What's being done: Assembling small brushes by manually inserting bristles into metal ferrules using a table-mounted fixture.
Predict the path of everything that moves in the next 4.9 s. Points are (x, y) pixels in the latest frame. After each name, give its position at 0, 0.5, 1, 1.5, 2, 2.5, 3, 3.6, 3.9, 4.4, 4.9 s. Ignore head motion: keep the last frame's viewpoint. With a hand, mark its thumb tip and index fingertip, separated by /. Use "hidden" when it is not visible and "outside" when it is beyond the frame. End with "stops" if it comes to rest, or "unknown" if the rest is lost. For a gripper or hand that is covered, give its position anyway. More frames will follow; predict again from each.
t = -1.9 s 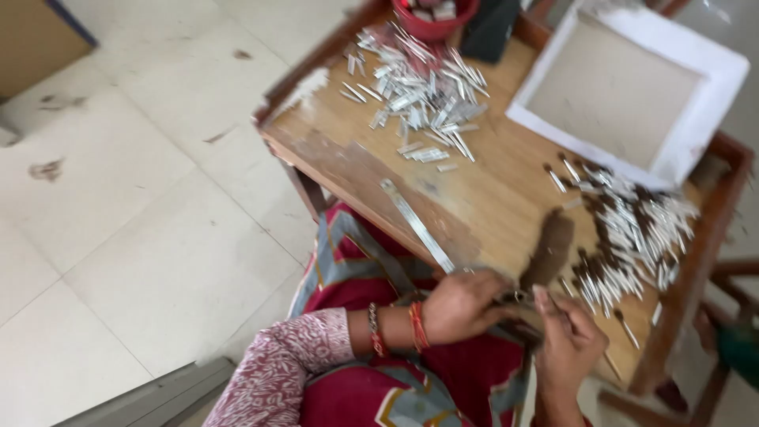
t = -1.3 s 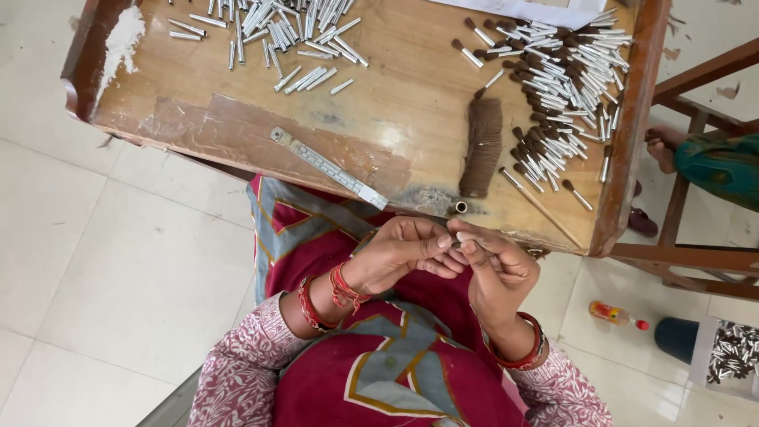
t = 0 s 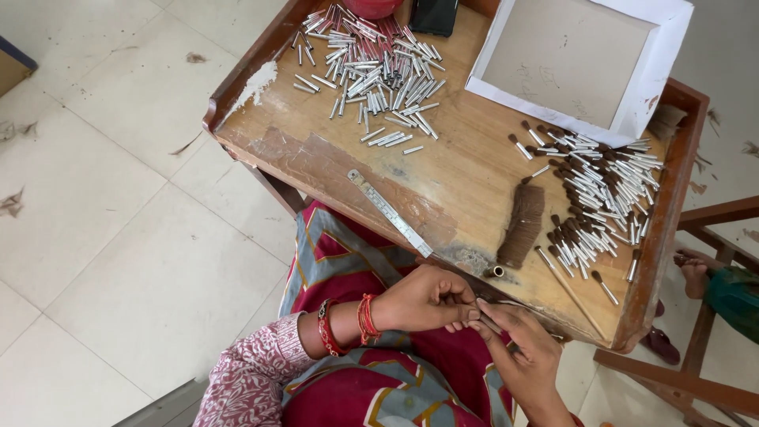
silver metal ferrule: (413, 149) (413, 149) (435, 194) (459, 240) (484, 288) (491, 296) (490, 300) (476, 301) (476, 298) (479, 301) (486, 292)
small tuft of brown bristles: (484, 318) (476, 316) (495, 316) (494, 310) (492, 300) (493, 304) (490, 308) (481, 302) (482, 299) hidden hidden
left hand: (471, 313)/(472, 316) (468, 313)/(471, 316) (405, 150)/(409, 147) (419, 166)/(424, 154) (474, 282)/(474, 277) (474, 287)/(474, 288) (473, 292)/(474, 292) (468, 290)/(466, 285) stops
right hand: (481, 324)/(485, 300) (485, 319)/(486, 305) (498, 317)/(502, 309) (499, 315)/(500, 307) (507, 308)/(508, 301) (504, 308)/(508, 301) (496, 310)/(500, 300) (487, 308)/(490, 297) (486, 306)/(492, 291) stops

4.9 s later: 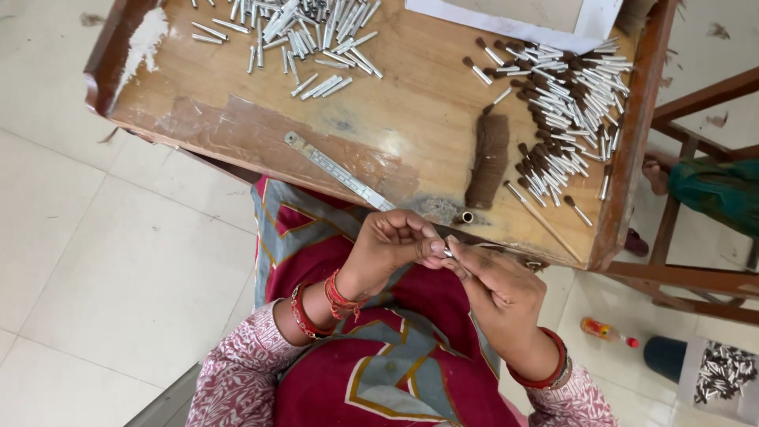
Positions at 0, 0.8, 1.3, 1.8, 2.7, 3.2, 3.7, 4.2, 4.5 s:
silver metal ferrule: (446, 251) (444, 259) (443, 251) (445, 250) (445, 258) (445, 254) (414, 220) (410, 208) (426, 214)
thin wooden stick: (543, 222) (543, 222) (543, 222) (543, 222) (543, 222) (543, 222) (526, 224) (549, 256) (478, 263)
left hand: (433, 244)/(433, 239) (432, 250)/(433, 243) (428, 250)/(430, 241) (427, 249)/(428, 239) (430, 257)/(431, 248) (437, 257)/(447, 247) (410, 223)/(424, 208) (404, 211)/(408, 207) (421, 214)/(424, 211)
right hand: (458, 264)/(455, 240) (458, 270)/(460, 248) (447, 279)/(472, 245) (437, 281)/(472, 238) (442, 269)/(451, 252) (453, 271)/(462, 260) (536, 241)/(542, 231) (541, 254)/(546, 241) (486, 272)/(476, 249)

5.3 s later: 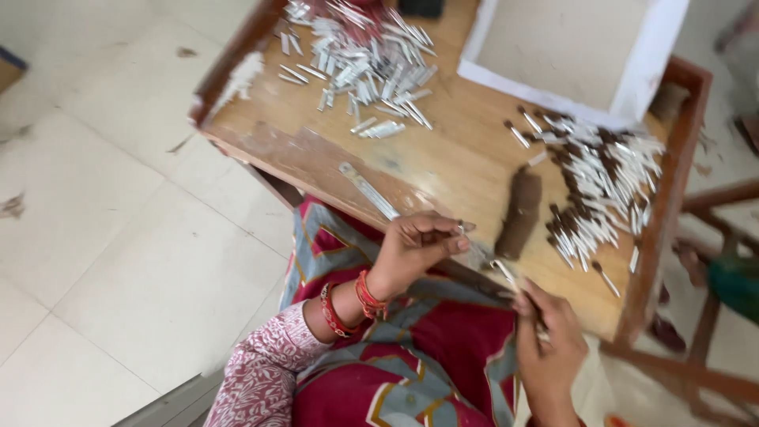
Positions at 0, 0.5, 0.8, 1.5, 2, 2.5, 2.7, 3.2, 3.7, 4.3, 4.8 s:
silver metal ferrule: (463, 232) (480, 275) (486, 293) (490, 302) (490, 294) (504, 300) (529, 293) (470, 272) (454, 261) (456, 285) (458, 288)
small tuft of brown bristles: hidden hidden hidden hidden hidden (520, 281) (548, 280) (472, 255) (459, 250) hidden hidden
thin wooden stick: (522, 297) (566, 282) stops
left hand: (462, 246)/(466, 234) (471, 287)/(474, 273) (472, 308)/(478, 293) (480, 316)/(482, 302) (478, 313)/(485, 295) (466, 329)/(487, 327) (452, 342)/(463, 327) (462, 285)/(467, 273) (446, 269)/(452, 258) (455, 297)/(453, 289) (453, 301)/(453, 289)
right hand: (523, 298)/(525, 280) (533, 278)/(537, 273) (491, 293)/(493, 282) (503, 302)/(503, 300) (501, 291)/(505, 283) (513, 296)/(510, 295) (533, 292)/(534, 292) (469, 284)/(488, 284) (465, 287)/(471, 279) stops

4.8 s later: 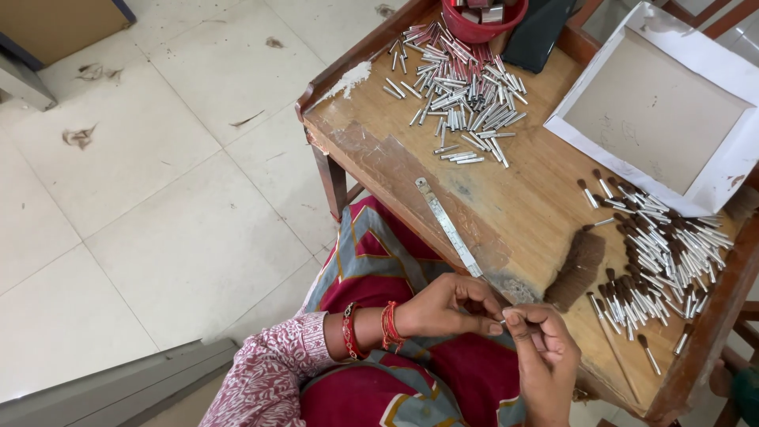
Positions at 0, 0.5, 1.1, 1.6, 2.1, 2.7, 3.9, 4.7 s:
silver metal ferrule: (503, 321) (492, 302) (493, 289) (492, 288) (620, 315) (633, 305) stops
small tuft of brown bristles: hidden (485, 291) (485, 281) (484, 281) (542, 286) (622, 292) stops
left hand: (495, 333)/(497, 322) (478, 309)/(483, 304) (463, 259)/(464, 243) (464, 261)/(465, 245) (474, 265)/(474, 247) (603, 287)/(607, 277) (560, 318)/(574, 272) (603, 288)/(616, 229)
right hand: (515, 320)/(515, 315) (490, 317)/(500, 303) (488, 304)/(493, 291) (485, 304)/(490, 295) (607, 329)/(617, 316) (600, 347)/(619, 328) (630, 375)/(627, 312) (574, 354)/(568, 328)

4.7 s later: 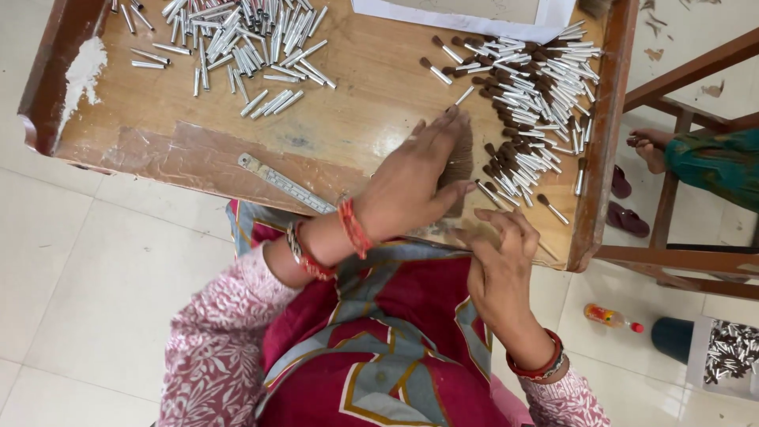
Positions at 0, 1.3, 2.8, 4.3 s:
small brass shaping cup: (440, 226) (440, 226) (440, 226) (402, 216)
small tuft of brown bristles: hidden (450, 227) (432, 256) (384, 218)
left hand: (469, 174)/(454, 101) (445, 202)/(475, 134) (422, 259)/(424, 255) (395, 236)/(396, 211)
right hand: (476, 246)/(460, 226) (461, 238)/(458, 230) (442, 267)/(439, 254) (441, 238)/(440, 229)

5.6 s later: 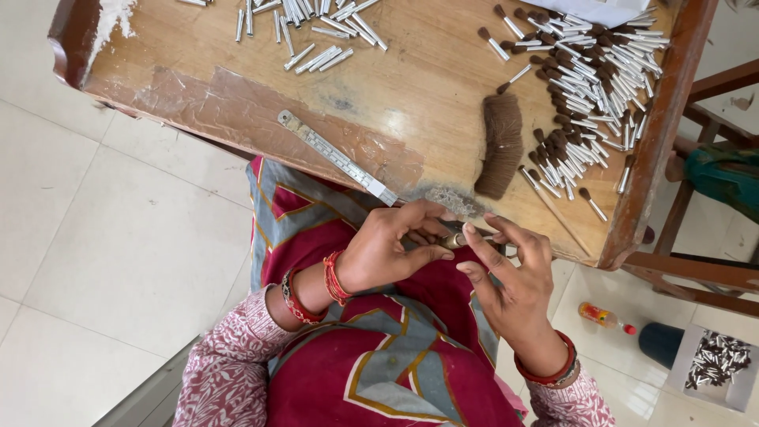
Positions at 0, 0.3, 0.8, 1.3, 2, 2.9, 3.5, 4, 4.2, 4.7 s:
small brass shaping cup: (457, 240) (457, 239) (468, 208) (465, 202) (478, 206) (472, 203) stops
small tuft of brown bristles: hidden hidden hidden hidden hidden hidden (471, 201) (485, 206) (475, 232) (466, 241)
left hand: (444, 251)/(450, 214) (443, 249)/(449, 207) (423, 207)/(427, 148) (376, 148)/(369, 131) (470, 229)/(460, 206) (471, 220)/(463, 199) (458, 216)/(460, 199) (463, 232)/(452, 201) (457, 233)/(467, 233) (456, 244)/(461, 250)
right hand: (456, 262)/(468, 227) (460, 267)/(470, 228) (463, 216)/(467, 201) (465, 208)/(473, 196) (475, 218)/(475, 196) (477, 223)/(473, 197) (469, 212)/(474, 193) (494, 215)/(495, 208) (489, 236)/(488, 226) (476, 248)/(475, 238)

